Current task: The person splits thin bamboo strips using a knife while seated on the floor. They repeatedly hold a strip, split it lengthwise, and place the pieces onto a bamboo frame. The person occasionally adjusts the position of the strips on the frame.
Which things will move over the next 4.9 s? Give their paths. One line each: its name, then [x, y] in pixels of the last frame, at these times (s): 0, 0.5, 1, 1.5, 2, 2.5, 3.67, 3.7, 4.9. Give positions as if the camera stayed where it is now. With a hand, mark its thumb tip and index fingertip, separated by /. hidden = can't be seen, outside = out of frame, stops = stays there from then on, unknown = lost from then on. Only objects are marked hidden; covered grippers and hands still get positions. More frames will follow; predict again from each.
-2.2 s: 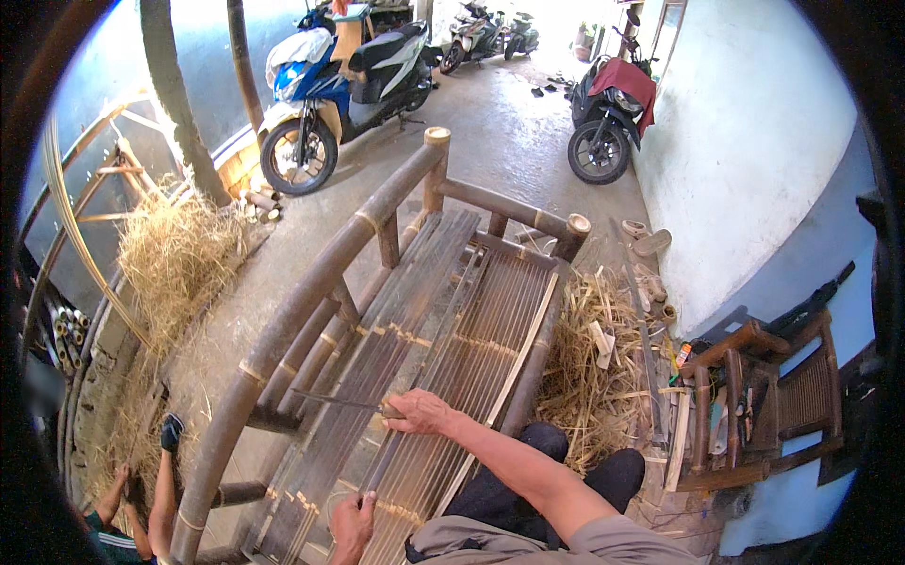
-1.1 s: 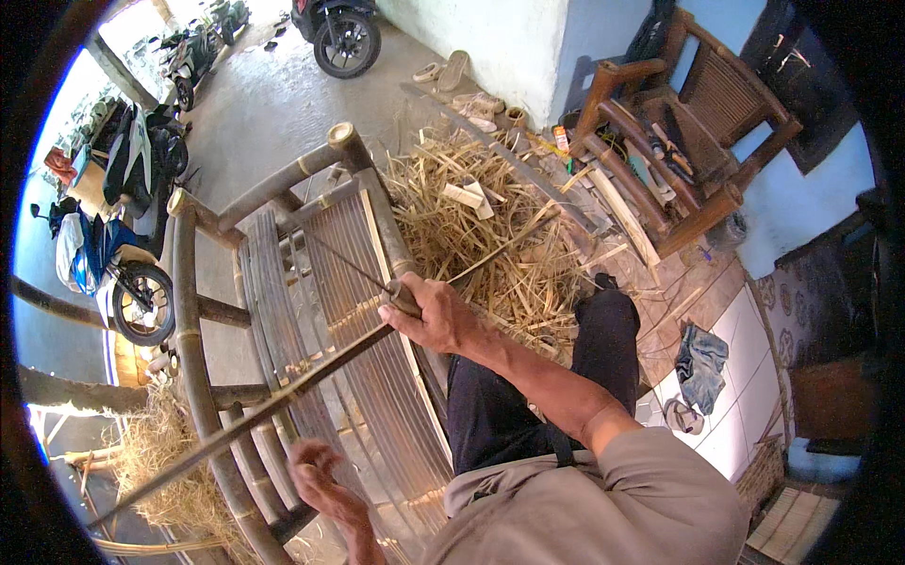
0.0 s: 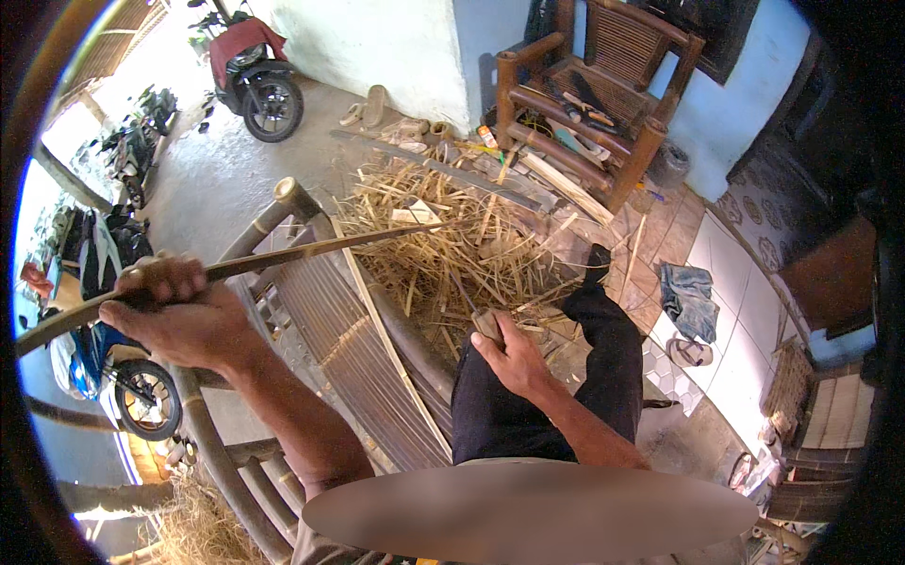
long knife with wooden handle: [478, 314] [443, 273] [445, 280] [437, 261] [381, 229] [423, 245] [408, 206] [403, 214] [429, 257]
long thin dark bamboo strip: [233, 267] [292, 257] [377, 203] [385, 201] [365, 196] [335, 196] [383, 209] [381, 208] [356, 221]
left hand: [97, 316]/[146, 268] [182, 303]/[325, 258] [177, 253]/[318, 214] [163, 235]/[295, 219] [149, 220]/[261, 219] [126, 229]/[232, 221] [195, 229]/[297, 238] [195, 224]/[296, 237] [180, 239]/[260, 258]
right hand: [477, 334]/[487, 318] [444, 299]/[455, 282] [446, 288]/[453, 276] [441, 286]/[448, 269] [445, 266]/[455, 260] [450, 255]/[460, 252] [453, 283]/[462, 276] [458, 288]/[463, 277] [433, 272]/[447, 273]

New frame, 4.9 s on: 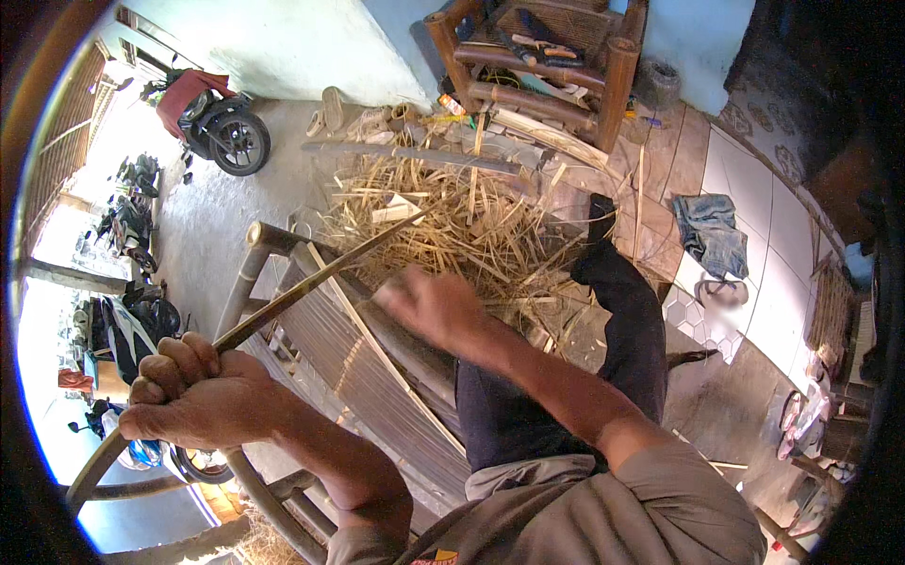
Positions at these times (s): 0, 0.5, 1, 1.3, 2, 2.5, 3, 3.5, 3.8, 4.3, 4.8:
long knife with wooden handle: [376, 290] [371, 304] [350, 283] [411, 260] [407, 280] [412, 270] [434, 267] [370, 285] [389, 271] [415, 250] [450, 243]
long thin dark bamboo strip: [236, 336] [239, 336] [234, 330] [232, 325] [240, 313] [244, 314] [237, 310] [250, 318] [252, 321] [250, 317] [244, 323]
left hand: [117, 438]/[175, 406] [118, 419]/[165, 403] [110, 408]/[156, 395] [110, 408]/[154, 391] [136, 384]/[181, 356] [138, 390]/[196, 371] [137, 379]/[187, 350] [148, 426]/[201, 366] [148, 425]/[201, 368] [144, 419]/[191, 367] [146, 414]/[189, 366]
right hand: [379, 308]/[404, 296] [383, 291]/[406, 279] [402, 268]/[427, 267] [407, 272]/[428, 261] [413, 288]/[431, 282] [401, 281]/[423, 281] [443, 262]/[463, 266] [372, 319]/[400, 301] [393, 293]/[420, 283] [415, 271]/[437, 270] [442, 257]/[465, 257]

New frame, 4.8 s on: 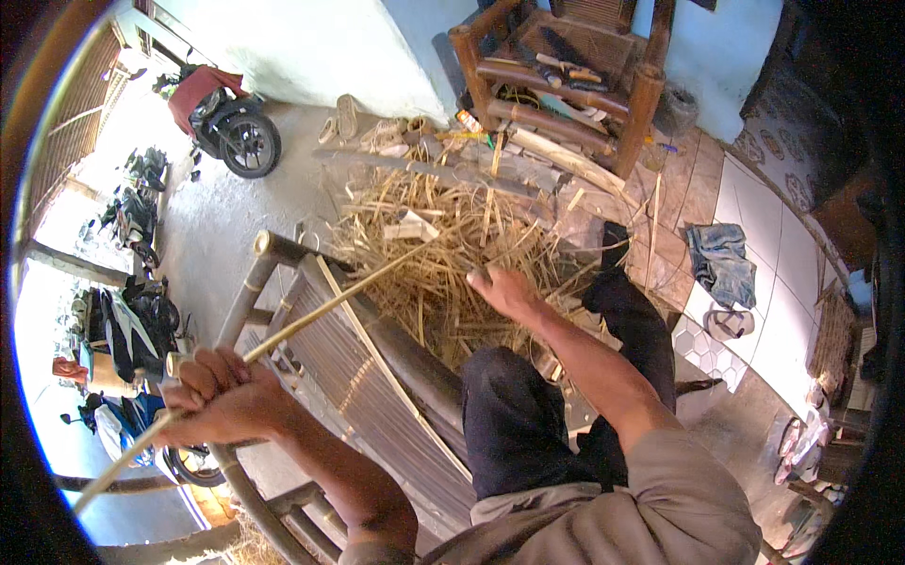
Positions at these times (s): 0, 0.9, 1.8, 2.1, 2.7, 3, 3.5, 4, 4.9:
long knife with wooden handle: [468, 268] [422, 317] [487, 273] [407, 331] [468, 281] [454, 301] [394, 393] [376, 422] [380, 431]
long thin dark bamboo strip: [256, 352] [263, 364] [255, 358] [249, 363] [252, 370] [263, 342] [226, 391] [289, 486] [404, 463]
left hand: [148, 444]/[195, 395] [162, 461]/[214, 416] [163, 447]/[210, 401] [169, 433]/[209, 393] [175, 428]/[212, 397] [210, 380]/[244, 350] [148, 503]/[165, 484] outside outside/[438, 556]
right hand: [460, 283]/[482, 283] [411, 332]/[437, 319] [479, 279]/[497, 281] [415, 336]/[436, 321] [453, 300]/[478, 301] [450, 311]/[472, 305] [411, 409]/[426, 412] [411, 430]/[410, 412] [352, 348]/[352, 358]

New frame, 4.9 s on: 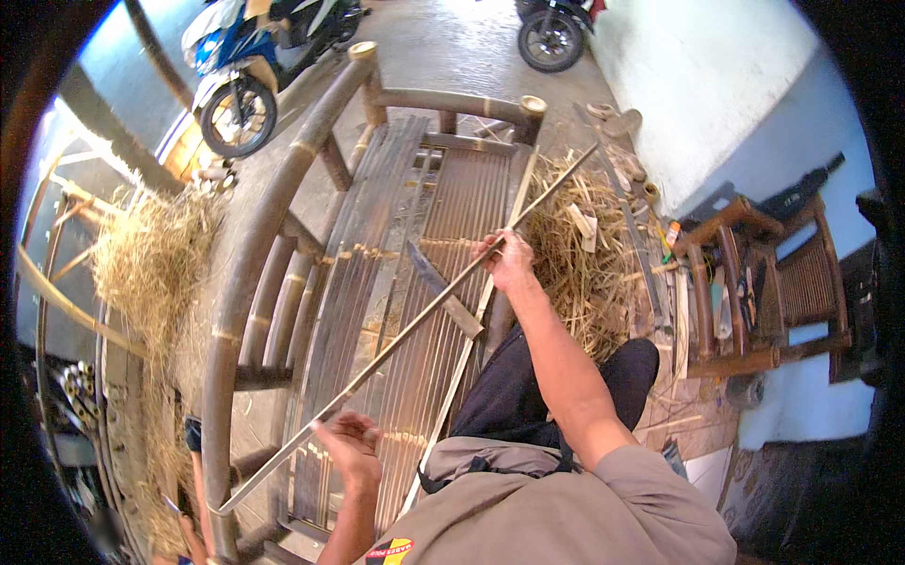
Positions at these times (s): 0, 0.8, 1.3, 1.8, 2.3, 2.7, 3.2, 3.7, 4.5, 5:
long knife with wooden handle: [441, 290] [441, 290] [441, 286] [472, 300] [426, 306] [443, 267] [436, 287] [432, 298] [508, 214] [454, 282]
long thin dark bamboo strip: [413, 326] [459, 296] [443, 285] [400, 288] [408, 298] [415, 302] [412, 290] [418, 301] [424, 305] [412, 316]
left hand: [313, 420]/[348, 415] [420, 389]/[423, 394] [410, 379]/[415, 392] [382, 367]/[384, 373] [378, 392]/[376, 402] [376, 403]/[373, 413] [372, 403]/[369, 416] [379, 408]/[378, 419] [379, 418]/[379, 435] [394, 417]/[392, 420]
right hand: [505, 229]/[496, 233] [485, 241]/[469, 250] [450, 330]/[462, 299] [469, 316]/[480, 319] [462, 309]/[486, 296] [477, 288]/[498, 275] [476, 287]/[488, 300] [477, 305]/[492, 288] [524, 251]/[534, 265] [462, 302]/[479, 289]

